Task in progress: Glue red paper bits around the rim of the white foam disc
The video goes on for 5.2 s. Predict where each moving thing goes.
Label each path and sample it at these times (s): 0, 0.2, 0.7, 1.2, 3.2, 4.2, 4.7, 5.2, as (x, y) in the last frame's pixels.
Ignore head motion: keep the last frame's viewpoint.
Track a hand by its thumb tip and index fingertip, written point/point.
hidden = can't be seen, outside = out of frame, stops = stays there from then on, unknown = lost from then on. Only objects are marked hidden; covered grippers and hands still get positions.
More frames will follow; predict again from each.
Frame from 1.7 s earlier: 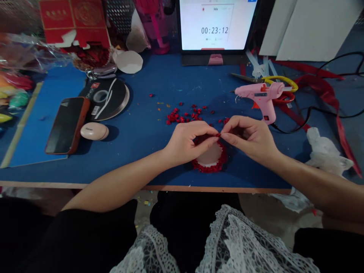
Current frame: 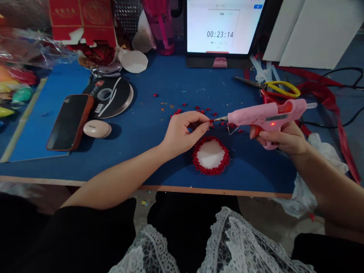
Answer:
pink hot glue gun: (268, 118) (268, 117) (269, 117) (269, 117) (269, 99) stops
red paper bit: (212, 121) (211, 121) (212, 122) (212, 122) (216, 132) (220, 139) stops
left hand: (210, 124)/(211, 127) (211, 125)/(211, 128) (209, 125)/(211, 128) (210, 125)/(212, 128) (212, 133)/(213, 137) (215, 140)/(216, 140) stops

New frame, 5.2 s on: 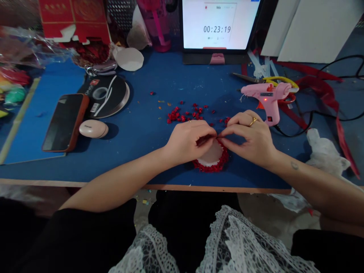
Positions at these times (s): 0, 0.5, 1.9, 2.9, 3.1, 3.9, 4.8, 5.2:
left hand: (213, 135)/(215, 138) (203, 142)/(213, 133) stops
right hand: (222, 134)/(221, 137) (220, 135)/(221, 137) (218, 138)/(218, 141) stops

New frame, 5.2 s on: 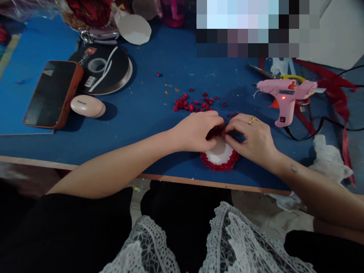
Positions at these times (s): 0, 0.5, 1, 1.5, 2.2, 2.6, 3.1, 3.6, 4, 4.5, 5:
left hand: (212, 138)/(219, 135) (211, 138)/(218, 135) (211, 138)/(219, 135) (211, 138)/(218, 135) (211, 137)/(220, 133) (209, 137)/(220, 130) (201, 85)/(202, 92) (205, 107)/(207, 105) (205, 113)/(208, 112) (205, 107)/(212, 106) (210, 111)/(210, 114)
right hand: (227, 132)/(226, 135) (227, 132)/(225, 134) (228, 133)/(225, 135) (227, 133)/(225, 134) (232, 126)/(230, 129) (242, 122)/(241, 129) (254, 116)/(251, 130) (248, 119)/(246, 123) (260, 113)/(254, 126) (254, 115)/(249, 122) (247, 119)/(249, 122)

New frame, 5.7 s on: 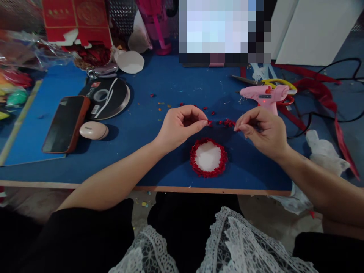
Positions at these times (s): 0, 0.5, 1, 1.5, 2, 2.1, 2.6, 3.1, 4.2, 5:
pink hot glue gun: (266, 96) (266, 96) (266, 96) (265, 98) (286, 104) (277, 113) (265, 121) (265, 121) (265, 121) (269, 119)
right hand: (237, 126)/(240, 127) (239, 127)/(237, 131) (282, 107)/(286, 111) (249, 118)/(259, 117) (264, 124)/(262, 119) (257, 132)/(256, 129) (249, 139)/(250, 138) (249, 139)/(252, 140) (250, 139)/(254, 140) (252, 137)/(253, 137)

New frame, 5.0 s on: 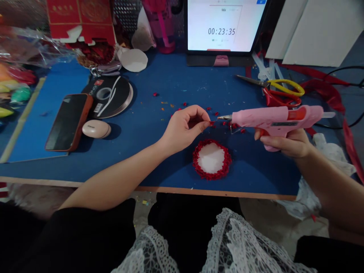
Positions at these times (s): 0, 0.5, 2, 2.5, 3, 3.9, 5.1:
pink hot glue gun: (276, 121) (274, 124) (270, 126) (272, 127) (272, 126) (260, 105) (260, 105)
red paper bit: (212, 124) (212, 120) (214, 124) (211, 120) (209, 117) (220, 138) (225, 153)
left hand: (212, 125)/(207, 124) (211, 123)/(207, 122) (213, 127)/(209, 125) (210, 124)/(207, 122) (208, 119)/(205, 118) (211, 135)/(216, 143) (217, 155)/(219, 158)
right hand: (258, 139)/(259, 140) (256, 141)/(257, 141) (253, 140)/(250, 141) (253, 141)/(251, 141) (255, 140)/(252, 141) (290, 105)/(294, 91) (224, 150)/(227, 150)

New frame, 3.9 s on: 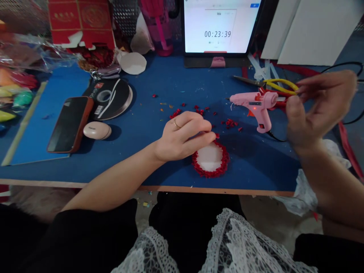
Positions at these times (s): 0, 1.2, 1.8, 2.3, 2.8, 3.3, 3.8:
red paper bit: (217, 136) (223, 151) hidden hidden hidden hidden hidden
left hand: (208, 133)/(213, 141) (215, 153)/(217, 156) (205, 144)/(209, 140) (215, 143)/(213, 145) (213, 141)/(213, 146) (213, 143)/(212, 148) (203, 152)/(209, 143)
right hand: (284, 102)/(287, 89) (222, 148)/(224, 148) (223, 137)/(227, 139) (219, 141)/(223, 144) (219, 142)/(220, 141) (220, 145)/(221, 146) (220, 142)/(223, 145)

